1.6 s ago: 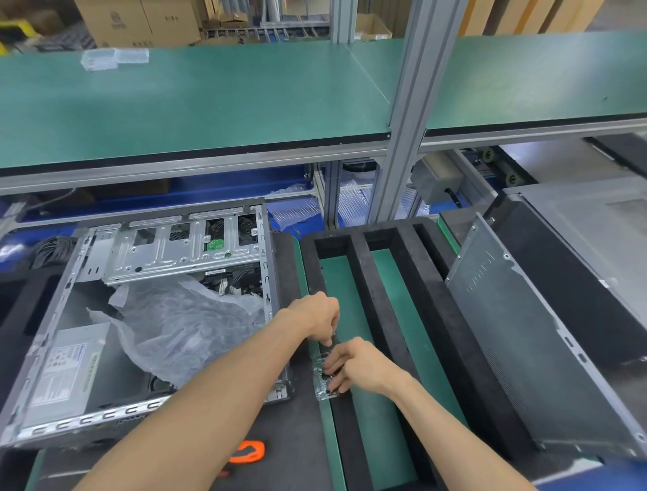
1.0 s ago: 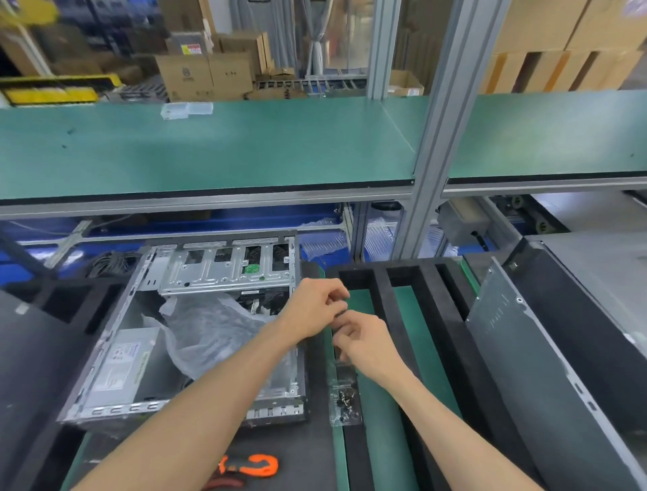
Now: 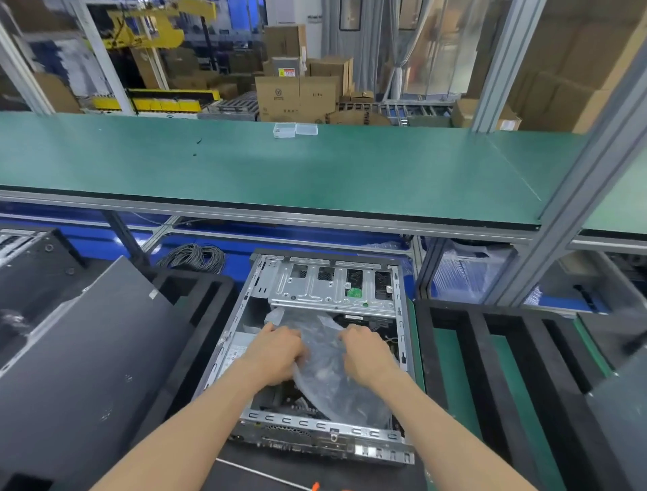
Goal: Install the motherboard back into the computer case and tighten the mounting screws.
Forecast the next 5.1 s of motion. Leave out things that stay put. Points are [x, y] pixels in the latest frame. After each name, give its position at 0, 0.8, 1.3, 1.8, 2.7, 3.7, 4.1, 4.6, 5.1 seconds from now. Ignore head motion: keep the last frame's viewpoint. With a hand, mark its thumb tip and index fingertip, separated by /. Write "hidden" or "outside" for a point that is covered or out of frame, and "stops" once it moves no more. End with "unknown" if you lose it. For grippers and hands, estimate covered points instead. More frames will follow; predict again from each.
white translucent foam bag: [326, 370] [318, 335] [333, 328] [329, 328] outside outside outside outside hidden
left hand: [286, 355]/[297, 364] [263, 272]/[280, 263] [301, 317]/[289, 258] [280, 290]/[273, 312] outside outside outside [114, 389]/[122, 389] [294, 362]/[293, 357]
right hand: [356, 349]/[348, 344] [395, 282]/[384, 271] [384, 289]/[381, 306] [391, 277]/[389, 303] [134, 386]/[152, 403] outside outside [139, 422]/[116, 372] [335, 382]/[331, 350]

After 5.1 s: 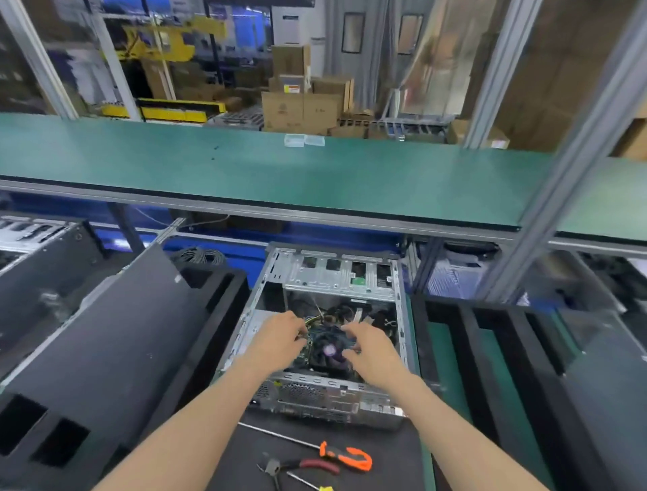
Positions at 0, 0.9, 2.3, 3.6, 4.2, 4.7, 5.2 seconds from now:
yellow and black screwdriver: [315, 486] [315, 486] [315, 486] [315, 486] [315, 486] [299, 483] [320, 478]
left hand: [307, 333]/[306, 330] [308, 342]/[304, 355] [349, 321]/[348, 320] [323, 329]/[323, 331] [316, 347]/[311, 356] [313, 345]/[305, 360] [314, 345]/[300, 363]
right hand: [344, 349]/[340, 324] [363, 340]/[381, 320] [374, 346]/[363, 346] [337, 341]/[337, 325] [320, 375]/[325, 363] outside/[315, 471] [329, 483]/[335, 475]

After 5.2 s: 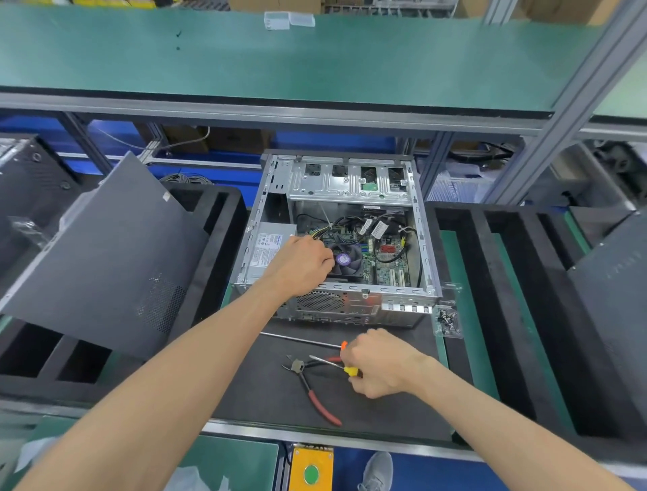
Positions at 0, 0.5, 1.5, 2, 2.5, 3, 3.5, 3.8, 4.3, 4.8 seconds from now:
yellow and black screwdriver: [350, 371] [384, 245] [381, 226] [379, 224] [370, 224] [364, 236] [373, 235] [369, 236] [366, 228] [368, 223]
left hand: [329, 253]/[316, 272] [329, 254]/[321, 270] [359, 272]/[357, 237] [359, 276]/[356, 238] [359, 276]/[356, 238] [360, 276]/[356, 238] [359, 276]/[357, 237] [358, 287]/[355, 239] [354, 290]/[349, 242] [353, 289]/[348, 240]
right hand: [355, 374]/[361, 367] [378, 243]/[381, 240] [382, 231]/[380, 224] [380, 229]/[378, 222] [361, 218]/[375, 217] [364, 221]/[374, 226] [377, 215]/[379, 218] [376, 222]/[370, 226] [372, 223]/[374, 217] [371, 216]/[380, 216]

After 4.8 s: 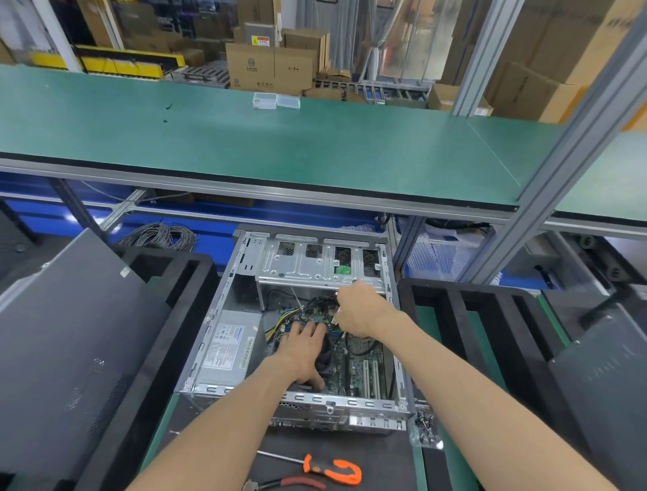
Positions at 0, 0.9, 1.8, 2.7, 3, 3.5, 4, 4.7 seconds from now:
right hand: [342, 308]/[351, 311] [341, 320]/[338, 330] [333, 304]/[351, 309] [346, 323]/[338, 331] [335, 314]/[345, 317] [329, 313]/[345, 309] [336, 310]/[354, 314] [330, 322]/[331, 322]

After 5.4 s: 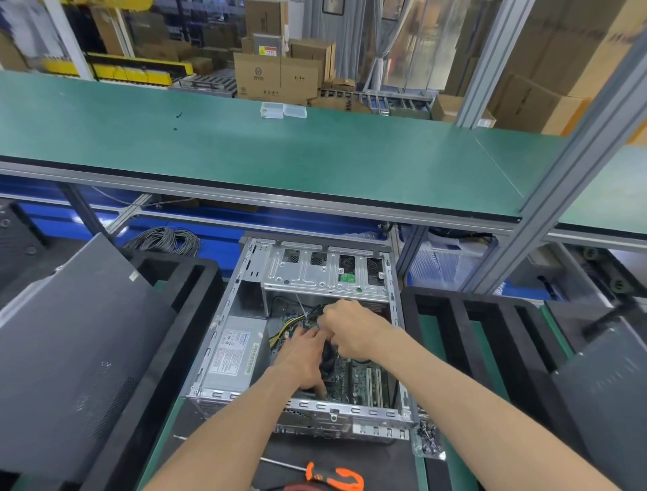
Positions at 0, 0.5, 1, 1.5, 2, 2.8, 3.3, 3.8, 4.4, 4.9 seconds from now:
right hand: [341, 332]/[336, 336] [333, 322]/[340, 322] [353, 329]/[340, 335] [357, 350]/[353, 350] [351, 347]/[353, 345] [338, 354]/[337, 349] [335, 330]/[351, 336] [332, 350]/[331, 337] [333, 341]/[352, 335] [333, 348]/[344, 325]

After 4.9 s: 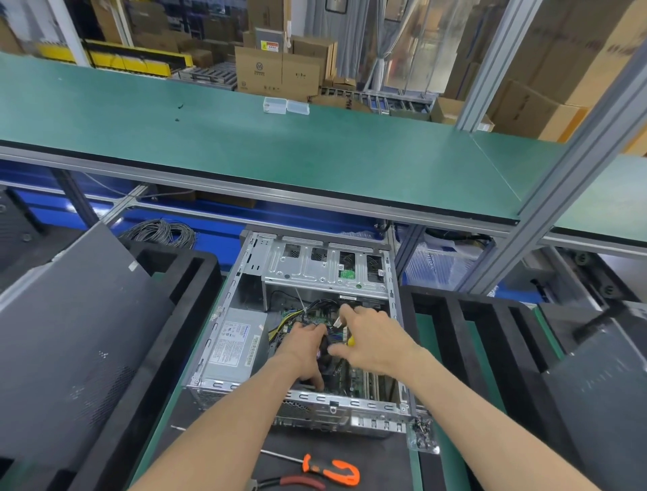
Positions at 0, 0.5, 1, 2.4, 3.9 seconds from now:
yellow and black screwdriver: [350, 341] [346, 345] [337, 351] [344, 342] hidden
left hand: [325, 389]/[322, 334] [325, 390]/[323, 338] [327, 388]/[321, 354] [293, 331]/[296, 332] [283, 327]/[292, 320]
right hand: [334, 341]/[345, 320] [354, 345]/[339, 339] [347, 349]/[327, 349] [342, 339]/[342, 334] [286, 315]/[284, 313]

